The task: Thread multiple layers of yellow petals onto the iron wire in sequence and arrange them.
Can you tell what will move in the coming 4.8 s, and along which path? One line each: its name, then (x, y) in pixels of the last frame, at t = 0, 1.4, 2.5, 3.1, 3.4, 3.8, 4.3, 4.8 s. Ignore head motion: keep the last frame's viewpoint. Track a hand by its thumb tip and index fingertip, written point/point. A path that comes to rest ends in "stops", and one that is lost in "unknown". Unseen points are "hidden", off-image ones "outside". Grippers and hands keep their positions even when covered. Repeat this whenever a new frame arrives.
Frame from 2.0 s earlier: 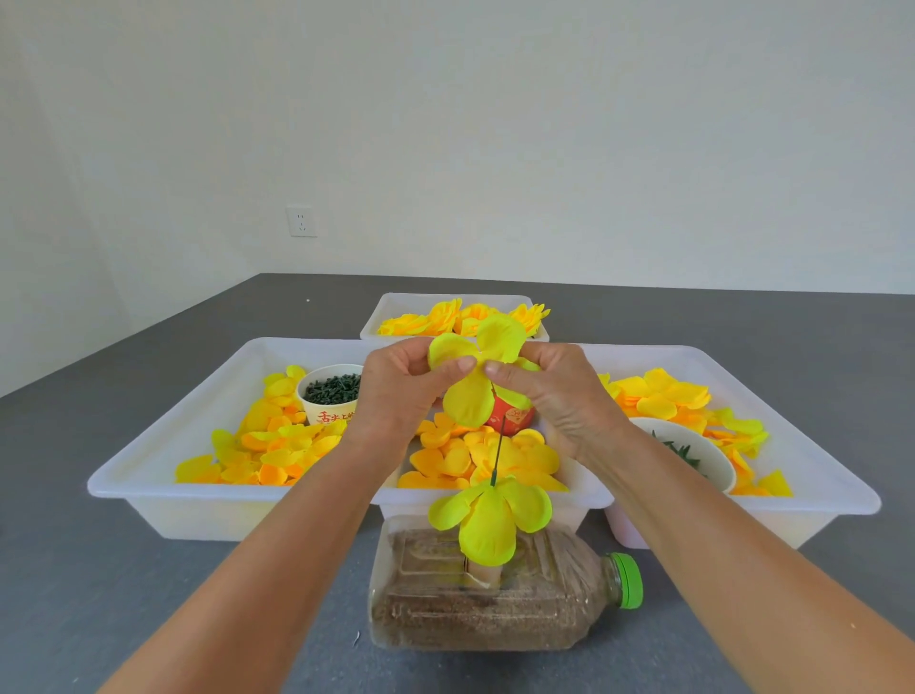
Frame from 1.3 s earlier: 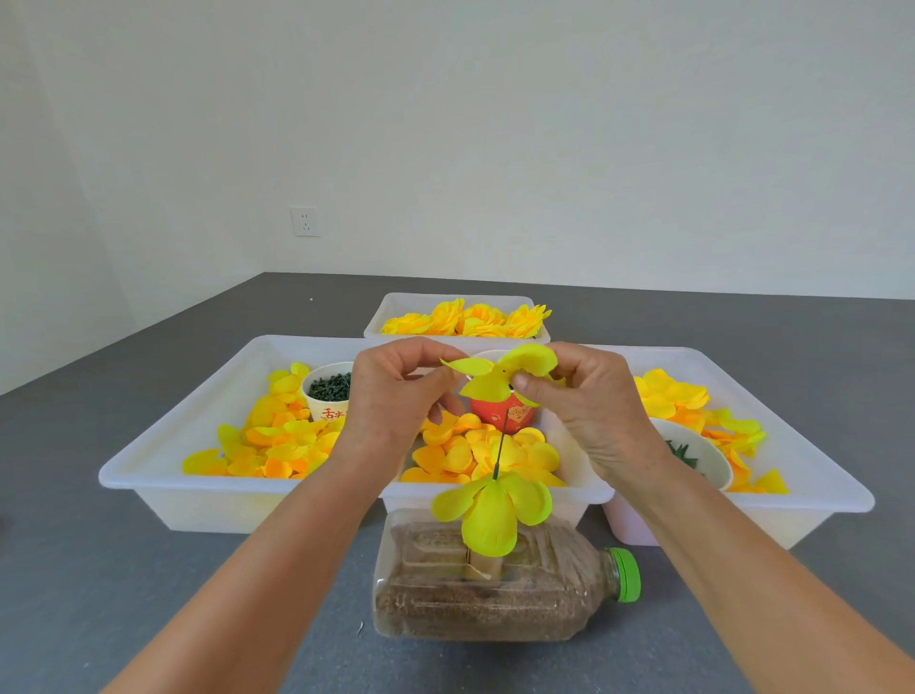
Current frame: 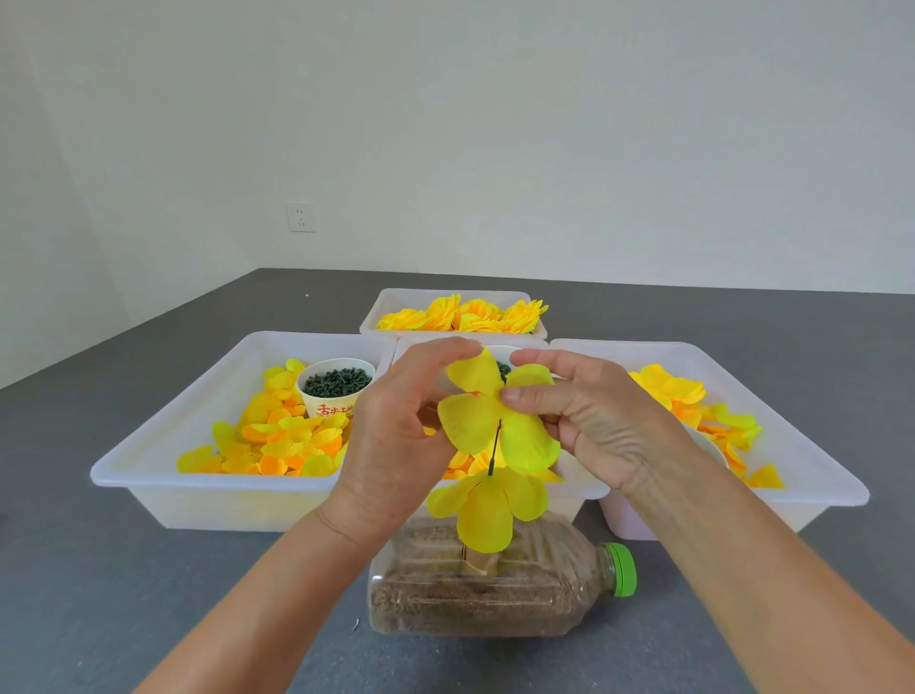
yellow fabric petal layer: (500, 406) (503, 422) (500, 457) (498, 473) (498, 477) (496, 485) stops
left hand: (479, 413)/(484, 352) (480, 406)/(500, 397) (480, 434)/(480, 429) (468, 462)/(478, 453) (459, 483)/(475, 464) (463, 490)/(474, 477) (451, 505)/(475, 491) (487, 481)/(486, 481)
right hand: (501, 403)/(496, 361) (493, 411)/(491, 395) (487, 442)/(479, 419) (489, 458)/(483, 428) (494, 468)/(488, 434) (492, 474)/(486, 433) stops

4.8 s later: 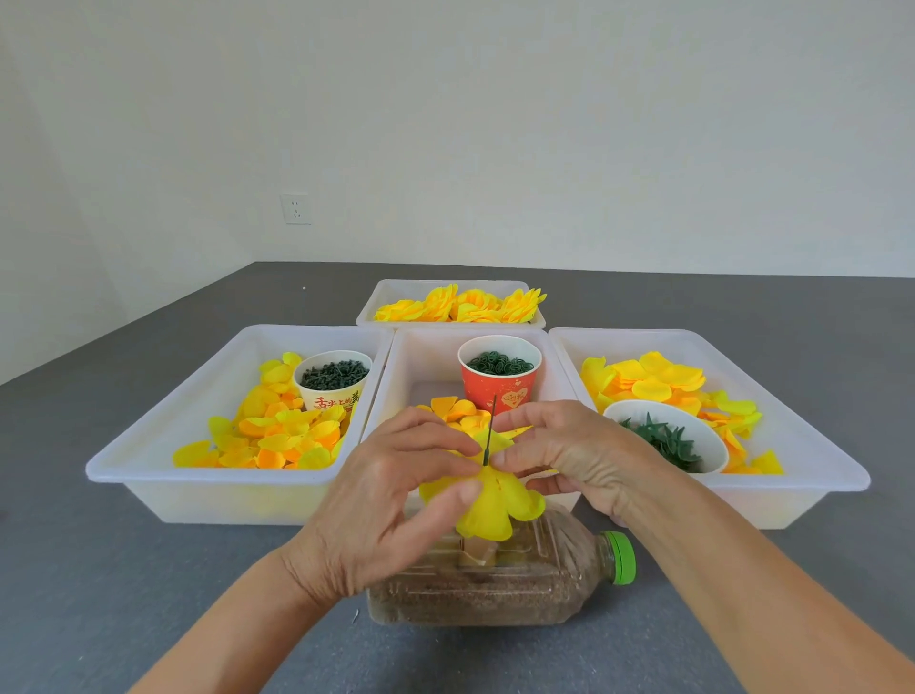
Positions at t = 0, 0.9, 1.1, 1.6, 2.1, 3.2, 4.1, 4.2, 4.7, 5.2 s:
left hand: (483, 472)/(482, 472) (431, 441)/(416, 440) (449, 459)/(421, 460) (444, 477)/(425, 461) (434, 475)/(436, 468) (502, 446)/(502, 442) (495, 469)/(491, 464) (495, 469)/(489, 465) (493, 471)/(488, 472) (488, 470)/(482, 475)
right hand: (484, 464)/(482, 428) (501, 449)/(505, 425) (515, 453)/(519, 430) (520, 482)/(518, 444) (517, 478)/(509, 456) (505, 496)/(503, 484) (488, 443)/(493, 440) (478, 452)/(482, 443) (477, 462)/(483, 456) (551, 401)/(550, 397)

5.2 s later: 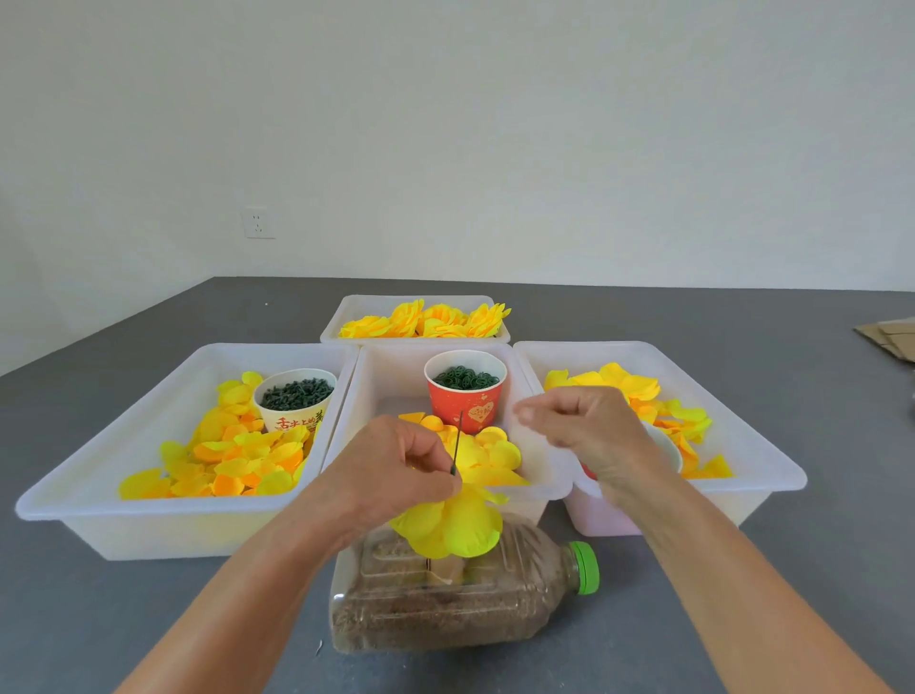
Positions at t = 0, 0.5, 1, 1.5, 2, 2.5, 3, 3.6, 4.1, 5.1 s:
yellow fabric petal layer: (457, 508) (464, 502) (459, 498) (458, 495) (457, 505) (451, 509) (454, 508) (442, 522) stops
yellow fabric petal layer: hidden hidden hidden hidden (553, 349) (513, 391) (513, 378) (478, 368) (462, 390) (466, 402)
left hand: (453, 487)/(447, 492) (459, 486)/(451, 489) (460, 483)/(455, 487) (459, 482)/(456, 485) (461, 484)/(459, 486) (460, 482)/(457, 487) (463, 484)/(459, 478) (458, 397)/(459, 396) (455, 391)/(464, 378) (462, 403)/(456, 395)
right hand: (515, 415)/(513, 411) (589, 379)/(603, 388) (600, 387)/(598, 391) (562, 379)/(554, 378) (571, 355)/(569, 343) (507, 396)/(533, 328) (504, 371)/(521, 340) (488, 387)/(491, 343) (464, 389)/(453, 373) (468, 404)/(456, 387)

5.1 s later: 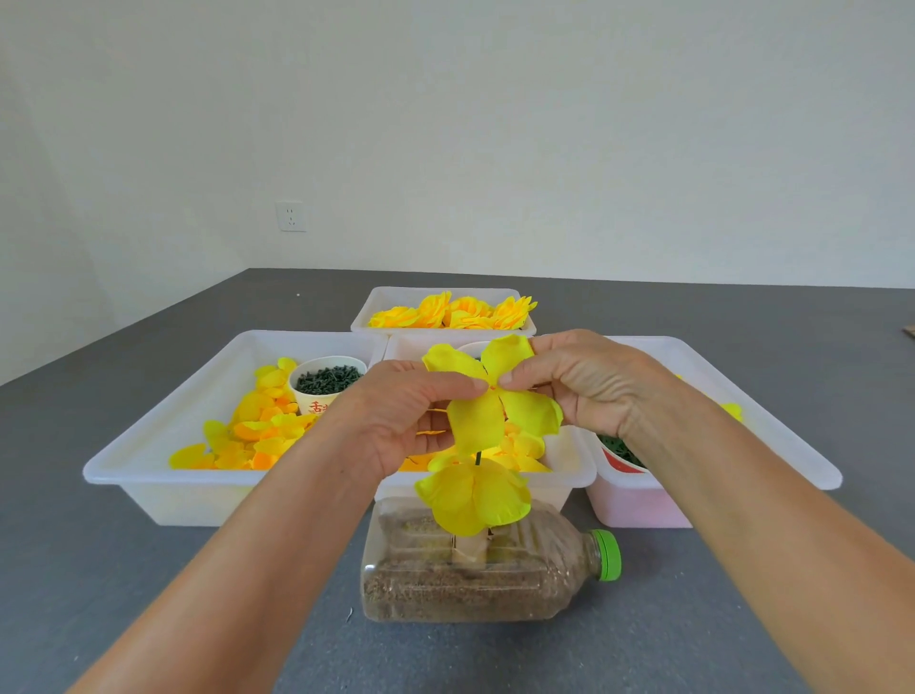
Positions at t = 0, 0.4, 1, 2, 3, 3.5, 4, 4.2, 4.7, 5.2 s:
yellow fabric petal layer: (493, 389) (487, 400) (487, 404) (483, 445) (479, 471) (478, 485) (477, 489) (482, 485) stops
left hand: (489, 389)/(484, 382) (484, 398)/(481, 394) (485, 406)/(481, 398) (474, 439)/(467, 419) (465, 467)/(461, 450) (466, 470)/(477, 457) (490, 471)/(478, 465) stops
right hand: (495, 391)/(483, 375) (485, 396)/(475, 382) (484, 398)/(484, 383) (474, 446)/(463, 426) (476, 468)/(468, 446) (478, 460)/(477, 452) (481, 479)/(481, 466) (505, 444)/(508, 439) (593, 408)/(608, 400) (618, 349)/(642, 363)

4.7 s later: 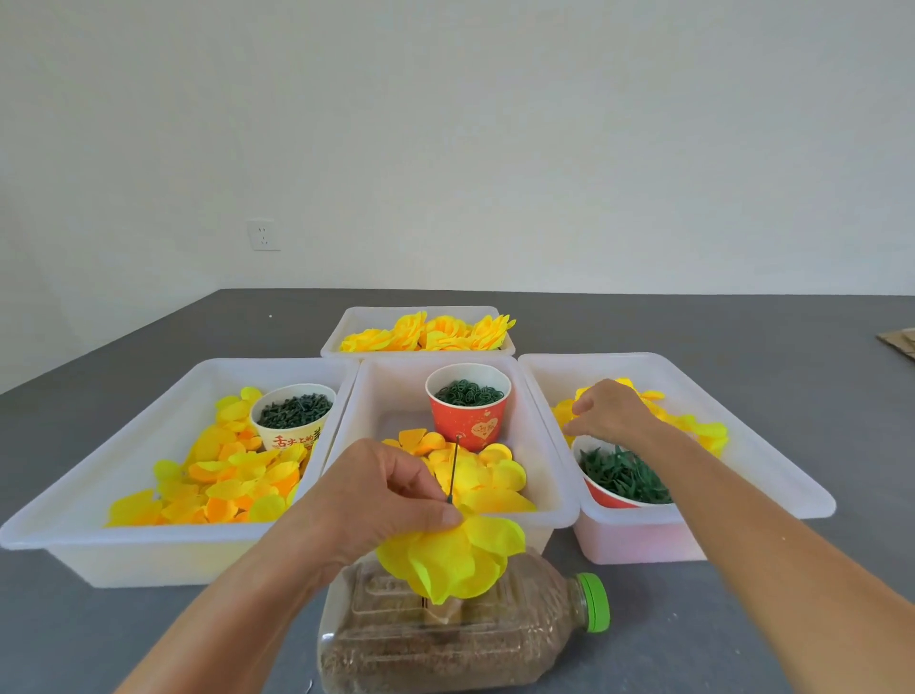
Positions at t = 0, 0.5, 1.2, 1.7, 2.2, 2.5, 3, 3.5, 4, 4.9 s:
yellow petal layer with curled edges: hidden (587, 394) (529, 391) (508, 408) (463, 400) (452, 364) (480, 400) (467, 413) (460, 399) (463, 433)
left hand: (463, 522)/(451, 517) (460, 520)/(447, 516) (464, 516)/(457, 508) (466, 447)/(460, 441) (445, 413)/(447, 410) (419, 368)/(419, 369) (424, 395)/(431, 361) (468, 424)/(457, 420) (435, 398)/(436, 404) (450, 371)/(457, 419)
right hand: (575, 433)/(590, 425) (598, 370)/(624, 385) (527, 385)/(534, 379) (499, 395)/(503, 387) (498, 414)/(475, 397) (533, 339)/(494, 383) (479, 410)/(447, 378) (463, 425)/(458, 394) (459, 401)/(448, 384) (450, 438)/(437, 408)

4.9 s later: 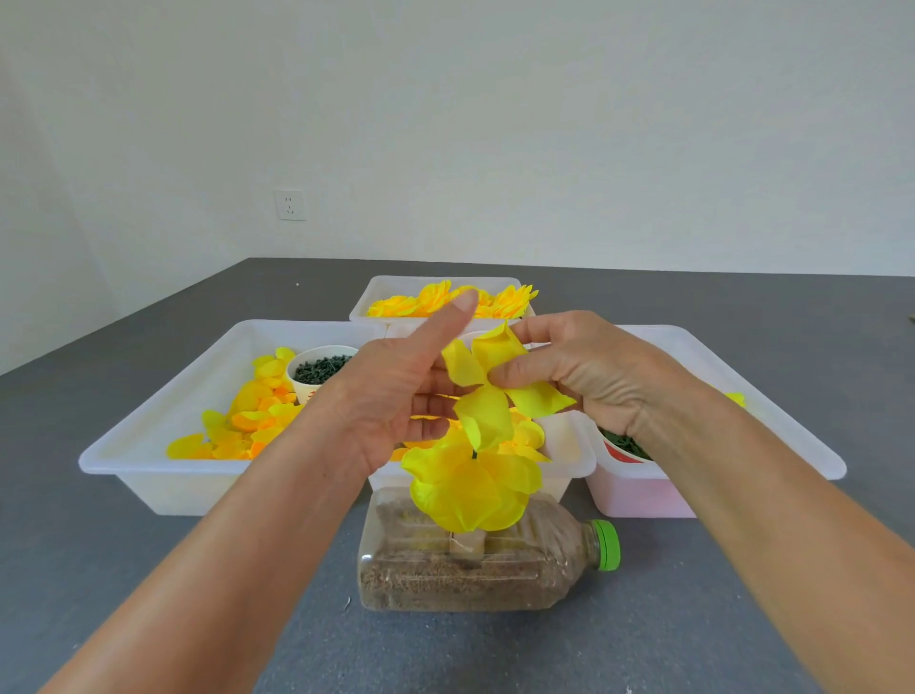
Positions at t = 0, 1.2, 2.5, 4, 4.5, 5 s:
yellow petal layer with curled edges: (493, 382) (483, 391) (480, 397) (476, 446) (474, 455) (474, 459)
left hand: (488, 317)/(490, 368) (484, 392)/(476, 389) (483, 395)/(483, 389) (467, 433)/(457, 435) (465, 444)/(450, 446) (463, 444)/(447, 449)
right hand: (482, 386)/(469, 359) (480, 393)/(468, 376) (475, 393)/(469, 376) (475, 447)/(474, 417) (476, 455)/(467, 427) (475, 454)/(463, 423)

